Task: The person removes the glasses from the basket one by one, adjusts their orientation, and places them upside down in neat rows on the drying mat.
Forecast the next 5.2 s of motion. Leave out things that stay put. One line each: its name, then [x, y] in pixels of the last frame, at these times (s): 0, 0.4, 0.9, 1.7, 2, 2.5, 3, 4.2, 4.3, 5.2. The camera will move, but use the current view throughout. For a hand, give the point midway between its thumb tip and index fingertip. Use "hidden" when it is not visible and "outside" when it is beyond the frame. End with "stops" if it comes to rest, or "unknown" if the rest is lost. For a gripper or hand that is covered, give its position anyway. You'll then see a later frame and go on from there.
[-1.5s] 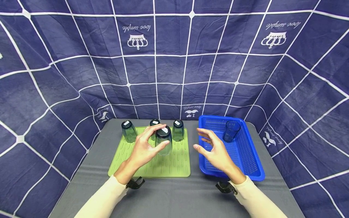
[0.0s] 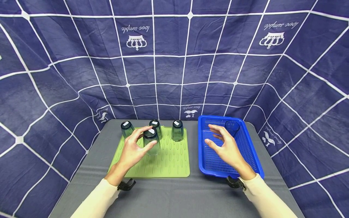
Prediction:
dark green translucent glass: [152, 141] [148, 141] [143, 141] [136, 141] [134, 142] [130, 143] [127, 144] stops
left hand: [151, 136] [146, 136] [141, 136] [132, 135] [129, 135] [126, 137] [123, 137] [119, 139] stops
right hand: [206, 134] [209, 134] [212, 132] [219, 129] [220, 128] [224, 126] stops

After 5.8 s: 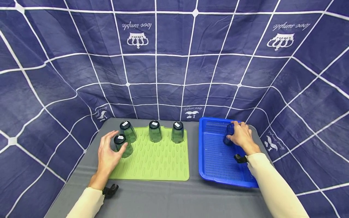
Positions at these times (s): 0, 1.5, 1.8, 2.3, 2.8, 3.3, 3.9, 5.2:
dark green translucent glass: [231, 133] [227, 133] [226, 134] [220, 136] [213, 138] [205, 142] [194, 145] [182, 146]
left hand: [117, 139] [141, 135] [148, 136] [158, 138] [165, 140] [173, 143] [183, 149] [177, 147]
right hand: [229, 130] [226, 130] [224, 131] [217, 133] [209, 135] [200, 139] [190, 143] [189, 145]

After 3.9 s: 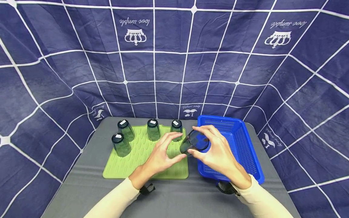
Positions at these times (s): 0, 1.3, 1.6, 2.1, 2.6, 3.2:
dark green translucent glass: [194, 142] [181, 143] [180, 144] [180, 146] [177, 148] [172, 147]
left hand: [182, 146] [177, 145] [174, 144] [172, 144] [173, 144] [169, 143]
right hand: [189, 141] [188, 142] [188, 147] [186, 151] [180, 155] [180, 153]

